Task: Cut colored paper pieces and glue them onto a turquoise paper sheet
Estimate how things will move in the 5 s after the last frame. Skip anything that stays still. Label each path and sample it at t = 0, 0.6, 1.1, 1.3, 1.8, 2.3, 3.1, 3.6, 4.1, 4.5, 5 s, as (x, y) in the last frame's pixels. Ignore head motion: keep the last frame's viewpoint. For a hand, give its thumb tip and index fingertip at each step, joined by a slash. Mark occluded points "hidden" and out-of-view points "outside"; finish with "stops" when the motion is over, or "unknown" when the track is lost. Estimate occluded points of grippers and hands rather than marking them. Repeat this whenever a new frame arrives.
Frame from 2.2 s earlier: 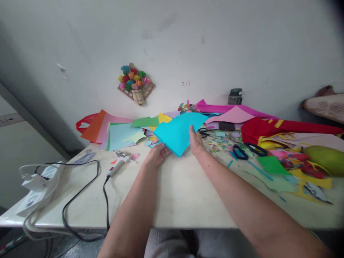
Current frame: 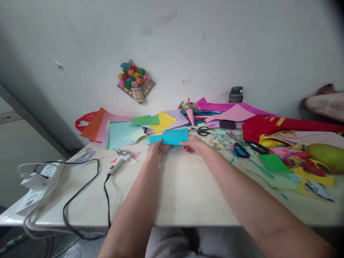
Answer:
left hand: (162, 139)/(161, 139) (162, 140)/(158, 138) (165, 143)/(161, 146) (165, 147)/(161, 150) (163, 147)/(160, 144) (181, 150)/(181, 150) unknown
right hand: (179, 144)/(183, 143) (185, 143)/(189, 143) (187, 142)/(188, 135) (186, 145)/(187, 138) stops

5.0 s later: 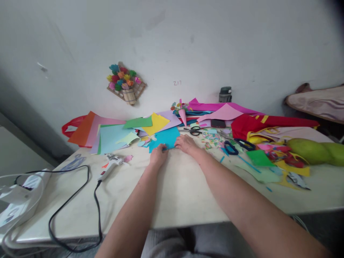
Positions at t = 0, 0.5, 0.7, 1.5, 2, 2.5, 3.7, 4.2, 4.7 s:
right hand: (176, 146)/(175, 147) (174, 146)/(173, 148) (174, 146)/(174, 148) (174, 146)/(175, 147) (174, 146)/(176, 148) (174, 146)/(176, 148) (174, 146)/(176, 147) (177, 147)/(180, 148) (180, 147)/(184, 146)

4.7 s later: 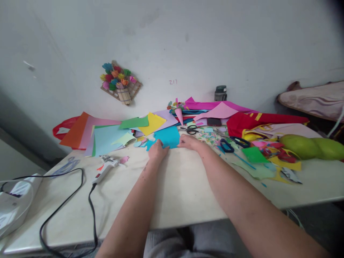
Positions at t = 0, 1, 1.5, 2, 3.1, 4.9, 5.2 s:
left hand: (169, 147)/(163, 146) (172, 145)/(162, 141) (177, 144)/(168, 136) (165, 147)/(156, 140) (156, 148)/(154, 153) (154, 154)/(152, 151) (153, 154)/(151, 154)
right hand: (177, 146)/(181, 146) (179, 146)/(180, 134) unknown

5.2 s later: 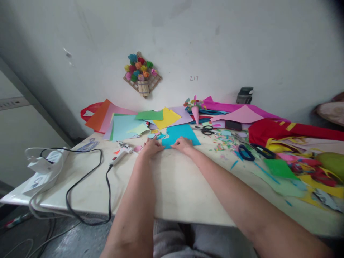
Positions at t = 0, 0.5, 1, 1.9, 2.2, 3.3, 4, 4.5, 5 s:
left hand: (165, 148)/(162, 147) (165, 148)/(162, 149) (165, 148)/(162, 147) (171, 146)/(163, 138) (169, 147)/(162, 139) (167, 145)/(159, 141) (169, 146)/(160, 146) (168, 145)/(163, 147) (166, 131)/(159, 130)
right hand: (171, 146)/(174, 147) (171, 146)/(174, 148) (172, 146)/(176, 143) (174, 146)/(175, 140) (178, 145)/(180, 136) (193, 143)/(193, 136) stops

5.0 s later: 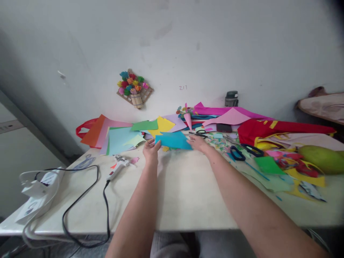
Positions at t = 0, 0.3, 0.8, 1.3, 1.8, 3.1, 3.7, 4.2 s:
turquoise paper sheet: (174, 141) (171, 138) (172, 138) (170, 136) (171, 137) (148, 135) (153, 136) (165, 146)
white hot glue gun: (119, 166) (119, 166) (119, 166) (119, 166) (119, 166) hidden (173, 150) (186, 127)
left hand: (160, 141)/(154, 141) (155, 139)/(151, 141) (155, 138)/(154, 141) (163, 141)/(161, 144) (161, 139)/(159, 142) (141, 129)/(143, 127) (145, 130)/(146, 128) (155, 149)/(156, 147)

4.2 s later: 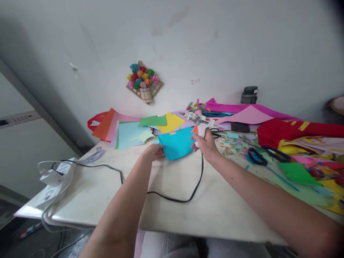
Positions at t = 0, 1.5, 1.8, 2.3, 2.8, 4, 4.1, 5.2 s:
turquoise paper sheet: (177, 143) (168, 142) (168, 142) (168, 142) (174, 129) (178, 138) (179, 138) (191, 149)
white hot glue gun: (201, 125) (185, 134) (185, 135) (184, 134) (193, 132) (199, 130) (197, 130) (188, 127)
small pink paper scrap: hidden (144, 157) (128, 153) (107, 162) stops
left hand: (165, 146)/(166, 144) (146, 155)/(141, 156) (129, 151)/(125, 151) (135, 141)/(134, 148) (169, 131)/(167, 130) (167, 142)/(166, 141) (167, 142)/(165, 141) (171, 148)/(171, 147)
right hand: (193, 134)/(196, 130) (182, 144)/(184, 137) (181, 145)/(183, 137) (181, 144)/(184, 137) (188, 141)/(192, 133) (194, 135)/(195, 134) (193, 135)/(193, 133) unknown

